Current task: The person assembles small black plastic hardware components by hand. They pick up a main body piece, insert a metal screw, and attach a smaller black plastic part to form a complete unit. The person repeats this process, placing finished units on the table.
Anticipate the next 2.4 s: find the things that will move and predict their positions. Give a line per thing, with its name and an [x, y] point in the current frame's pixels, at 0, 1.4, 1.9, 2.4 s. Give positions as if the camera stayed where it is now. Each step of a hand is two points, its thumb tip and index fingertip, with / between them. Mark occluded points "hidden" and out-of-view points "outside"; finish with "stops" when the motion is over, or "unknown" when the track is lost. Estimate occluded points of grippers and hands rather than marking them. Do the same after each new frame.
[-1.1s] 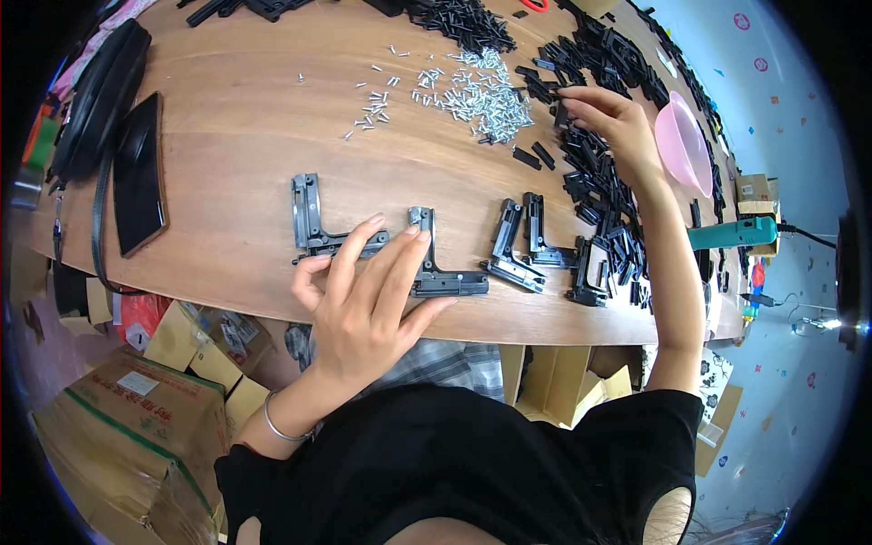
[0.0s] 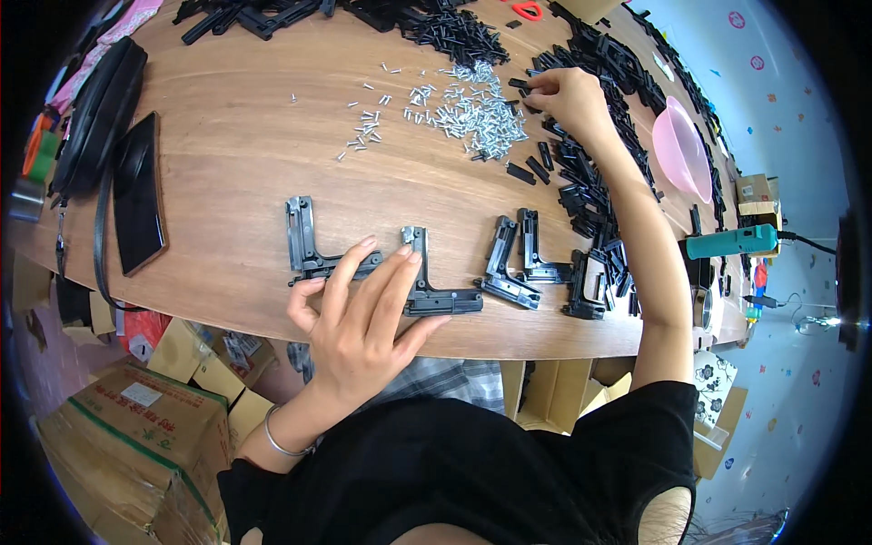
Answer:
left hand: [444, 319]/[409, 258] [442, 318]/[406, 258] [437, 316]/[405, 260] [424, 319]/[398, 262]
right hand: [533, 99]/[533, 84] [525, 81]/[524, 69] [530, 38]/[516, 21] [547, 59]/[550, 52]

